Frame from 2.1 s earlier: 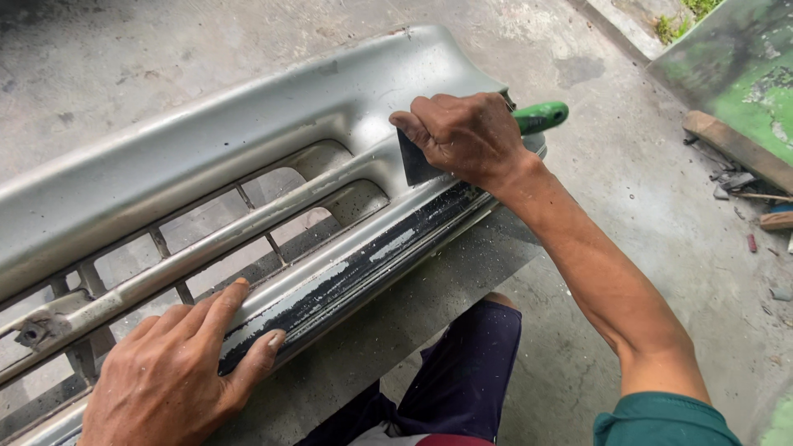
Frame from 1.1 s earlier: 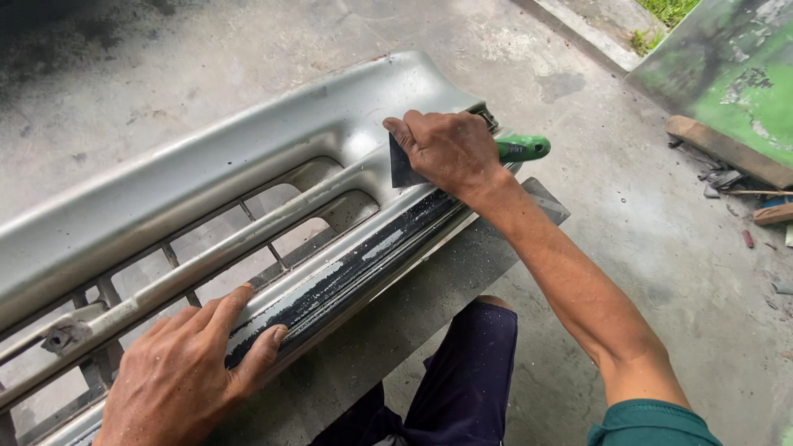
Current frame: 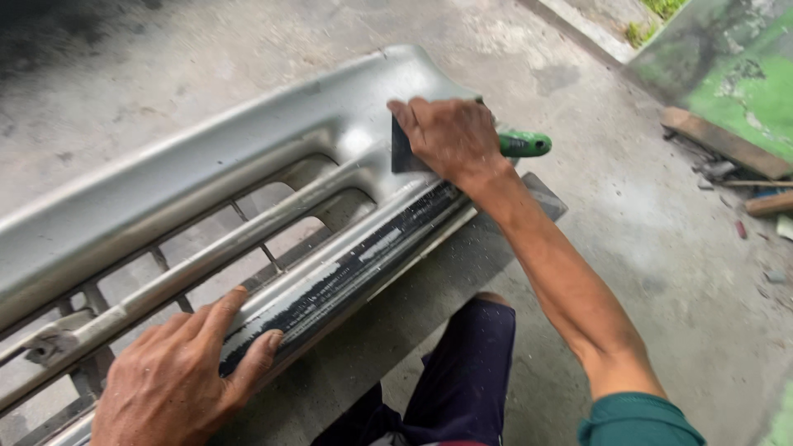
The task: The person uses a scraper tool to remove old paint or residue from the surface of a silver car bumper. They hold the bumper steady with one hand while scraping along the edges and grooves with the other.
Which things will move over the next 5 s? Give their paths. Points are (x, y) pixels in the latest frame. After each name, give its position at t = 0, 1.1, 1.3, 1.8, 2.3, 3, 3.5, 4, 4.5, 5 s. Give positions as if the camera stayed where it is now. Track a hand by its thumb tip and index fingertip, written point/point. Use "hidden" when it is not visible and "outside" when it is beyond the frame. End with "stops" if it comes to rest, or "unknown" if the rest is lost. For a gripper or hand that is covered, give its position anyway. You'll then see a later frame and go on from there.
paint scraper with green handle: (470, 144) (474, 164) (472, 169) (360, 255) (474, 196) (434, 226) (271, 328) (456, 222) (249, 346) (437, 226)
left hand: (274, 343)/(239, 290) (277, 347)/(239, 295) (278, 347)/(239, 296) (286, 335)/(226, 316) (202, 370)/(178, 341) (64, 427)/(76, 377) outside/(10, 397) outside/(22, 402) outside outside/(1, 400)
right hand: (390, 119)/(419, 146) (411, 120)/(430, 153) (404, 128)/(427, 157) (264, 215)/(304, 229) (422, 131)/(438, 163) (377, 163)/(390, 189) (154, 278)/(213, 286) (396, 148)/(418, 176) (108, 303)/(177, 301) (363, 155)/(391, 178)

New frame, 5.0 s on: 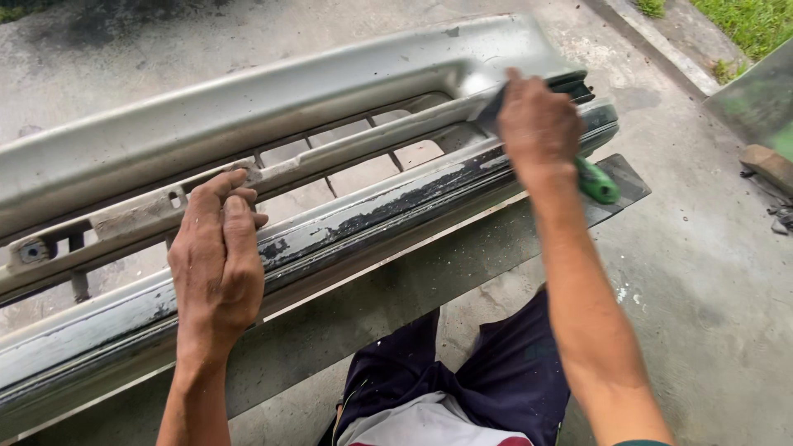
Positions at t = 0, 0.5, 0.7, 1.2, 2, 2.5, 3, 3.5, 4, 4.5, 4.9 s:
paint scraper with green handle: (548, 154) (405, 188) (320, 212) (588, 145) (611, 98) (589, 87) (491, 117) (501, 142) (722, 352) (629, 297) (619, 272)
left hand: (226, 200)/(244, 173) (210, 207)/(223, 171) (191, 204)/(207, 169) (224, 207)/(231, 176) (279, 217)/(269, 211) (284, 217)/(274, 215) (285, 217)/(277, 210) (312, 231)/(254, 204) (674, 304)/(689, 261) (586, 260)/(580, 283) (498, 245)/(499, 211)
right hand: (501, 77)/(512, 109) (321, 124)/(358, 147) (215, 164)/(260, 178) (565, 71)/(568, 103) (548, 68)/(570, 94) (507, 85)/(536, 96) (393, 121)/(432, 137) (445, 101)/(434, 111) (771, 291)/(718, 316) (587, 278)/(593, 257) (583, 244)/(588, 220)

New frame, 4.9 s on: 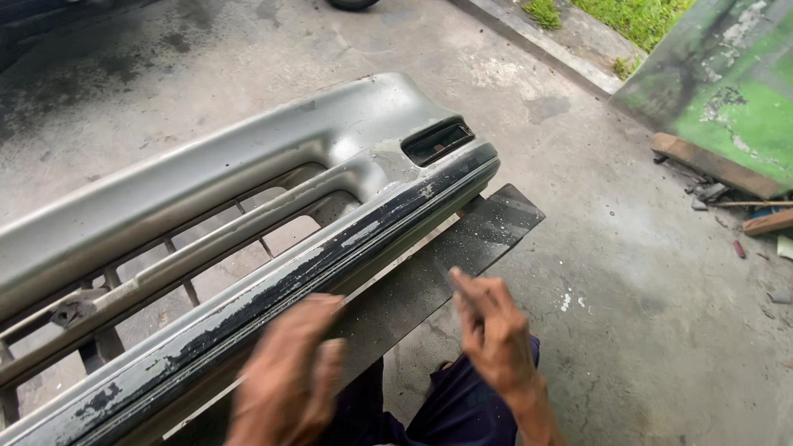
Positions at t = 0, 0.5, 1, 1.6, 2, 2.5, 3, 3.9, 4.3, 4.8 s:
paint scraper with green handle: (493, 325) (426, 240) (520, 170) (489, 164) (494, 151) (501, 142) (505, 138) (506, 141) (495, 138) (471, 146)
left hand: (336, 344)/(338, 303) (194, 324)/(184, 300) (204, 332)/(195, 301) (225, 333)/(206, 311) (224, 335)/(204, 316) (220, 338)/(202, 319) (220, 333)/(201, 316) (223, 335)/(204, 315) (226, 331)/(205, 314) (228, 320)/(210, 307)
right hand: (459, 298)/(455, 276) (396, 225)/(401, 220) (495, 152)/(515, 147) (451, 148)/(478, 146) (438, 139)/(462, 130) (439, 144)/(452, 129) (439, 134)/(454, 130) (440, 140)/(455, 140) (429, 141)/(443, 129) (395, 160)/(420, 146)

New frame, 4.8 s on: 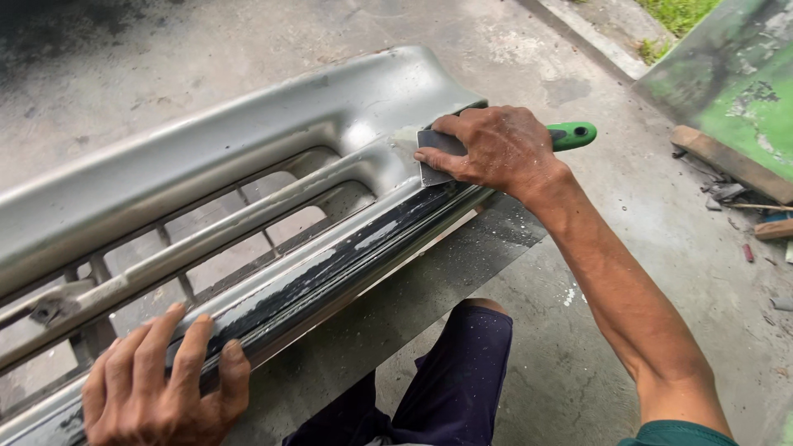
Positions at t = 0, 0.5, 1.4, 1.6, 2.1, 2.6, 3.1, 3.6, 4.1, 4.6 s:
paint scraper with green handle: (506, 146) (443, 169) (370, 205) (462, 164) (398, 195) (277, 252) (264, 260) (173, 303) (46, 364) (254, 263)
left hand: (225, 337)/(205, 319) (233, 342)/(208, 320) (173, 387)/(128, 363) outside/(5, 431) outside/(5, 427) outside outside/(5, 423) outside outside outside
right hand: (418, 156)/(446, 141) (351, 192)/(391, 170) (274, 245)/(311, 207) (378, 192)/(397, 162) (310, 229)/(336, 190) (162, 303)/(209, 254) (150, 318)/(195, 271) (32, 376)/(98, 319) outside (150, 319)/(194, 275)

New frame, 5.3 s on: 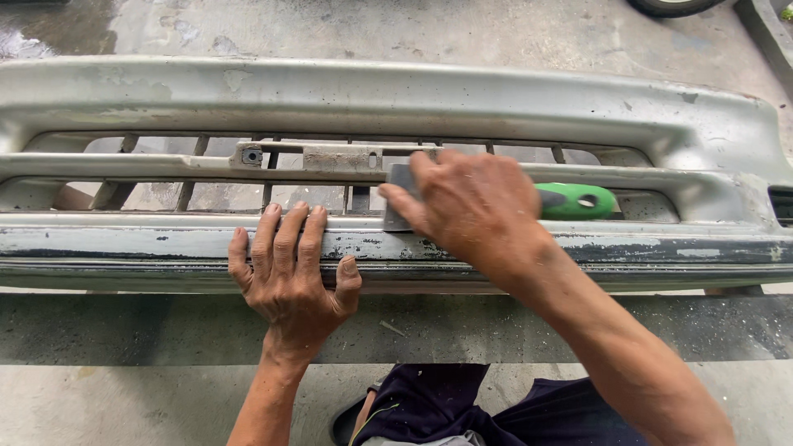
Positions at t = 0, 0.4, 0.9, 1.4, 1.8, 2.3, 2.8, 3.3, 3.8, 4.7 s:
paint scraper with green handle: (499, 199) (519, 203) (550, 207) (469, 197) (586, 210) (448, 187) (558, 205) (527, 194) (556, 204) (515, 202)
left hand: (348, 261)/(321, 215) (349, 263)/(318, 216) (352, 262)/(323, 215) (349, 261)/(322, 215) (350, 261)/(323, 215) (347, 260)/(318, 217) (436, 273)/(420, 227) (432, 268)/(407, 222) (455, 269)/(433, 219) (434, 267)/(404, 215)
right hand: (381, 195)/(432, 185) (398, 198)/(443, 178) (430, 198)/(479, 181) (358, 191)/(410, 183) (460, 202)/(509, 193) (333, 187)/(384, 180) (433, 194)/(483, 182) (405, 189)/(453, 181) (430, 192)/(477, 189) (400, 186)/(450, 184)

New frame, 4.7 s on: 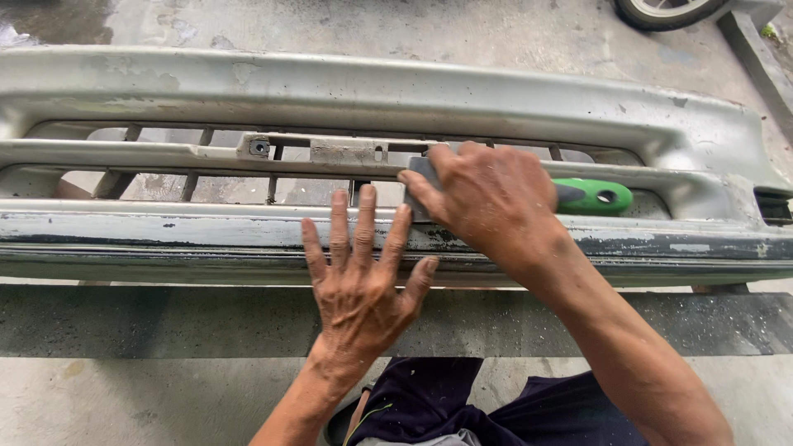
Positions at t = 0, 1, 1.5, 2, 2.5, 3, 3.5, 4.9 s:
paint scraper with green handle: (518, 193) (507, 197) (396, 181) (662, 228) outside outside outside outside
left hand: (439, 256)/(411, 204) (434, 257)/(407, 206) (346, 249)/(300, 196) (517, 262)/(466, 200) (593, 298)/(577, 243) outside (684, 283)/(684, 220) (723, 285)/(727, 214)
right hand: (407, 176)/(454, 176) (402, 176)/(444, 181) (292, 167)/(334, 174) (613, 172)/(617, 161) outside outside outside outside

